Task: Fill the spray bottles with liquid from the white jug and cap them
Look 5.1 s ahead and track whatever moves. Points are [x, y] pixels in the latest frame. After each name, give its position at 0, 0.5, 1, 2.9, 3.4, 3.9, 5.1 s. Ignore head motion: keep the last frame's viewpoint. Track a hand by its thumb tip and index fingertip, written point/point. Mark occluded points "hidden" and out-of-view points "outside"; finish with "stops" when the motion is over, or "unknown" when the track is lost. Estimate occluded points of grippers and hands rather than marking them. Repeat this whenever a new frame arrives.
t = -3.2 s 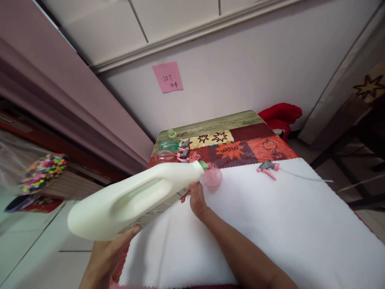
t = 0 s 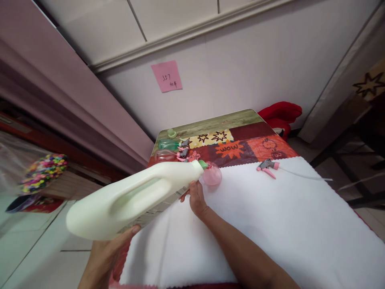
pink translucent bottle: [212, 176] [212, 176] [212, 176] [212, 176] [212, 176] [211, 171] [206, 202]
pink and grey spray head with tube: [268, 165] [268, 165] [268, 165] [268, 165] [268, 165] [266, 165] [221, 136]
left hand: [136, 221]/[127, 205] [139, 222]/[129, 205] [138, 220]/[128, 203] [143, 221]/[129, 213] [184, 211]/[181, 209] [225, 181]/[200, 166] [200, 215]/[204, 193]
right hand: [191, 180]/[182, 184] [191, 180]/[182, 184] [191, 180]/[182, 183] [125, 219]/[138, 179] [255, 167]/[253, 167] [272, 167]/[272, 165] [208, 144]/[212, 139]

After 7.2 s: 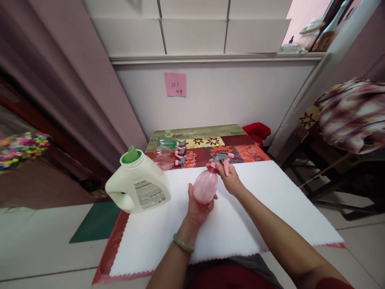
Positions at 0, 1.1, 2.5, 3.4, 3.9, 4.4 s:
pink translucent bottle: [205, 186] [206, 186] [219, 189] [218, 195] stops
pink and grey spray head with tube: [222, 158] [224, 161] [229, 162] [220, 167] stops
left hand: [190, 182]/[213, 186] [191, 183]/[212, 188] [217, 196]/[212, 181] [227, 206]/[217, 188] stops
right hand: [216, 162]/[210, 161] [217, 165]/[211, 165] [224, 167]/[221, 166] [215, 174]/[215, 176] [219, 176]/[220, 173] [219, 174]/[215, 174]

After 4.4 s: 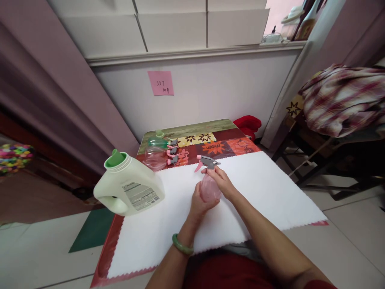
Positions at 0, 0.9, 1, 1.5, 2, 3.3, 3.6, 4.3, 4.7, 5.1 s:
pink translucent bottle: [209, 189] [207, 185] [207, 183] [204, 183] [203, 180] [211, 171] [217, 165] [239, 132] [238, 132] [236, 133]
pink and grey spray head with tube: [208, 162] [218, 153] [217, 154] [214, 157] [211, 155] [219, 146] [232, 141] [241, 117] [240, 118] [238, 119]
left hand: [218, 200]/[208, 182] [192, 185]/[205, 179] [188, 183]/[211, 182] [198, 185]/[205, 180] [192, 182]/[202, 179] [204, 175]/[209, 172] [214, 171]/[211, 166] [200, 179]/[190, 170] stops
right hand: [207, 170]/[204, 170] [216, 163]/[211, 164] [214, 164]/[210, 164] [211, 166]/[206, 166] [201, 195]/[208, 166] [226, 171]/[225, 162] [214, 175]/[217, 165] [234, 134]/[242, 130] [234, 136]/[242, 130] unknown

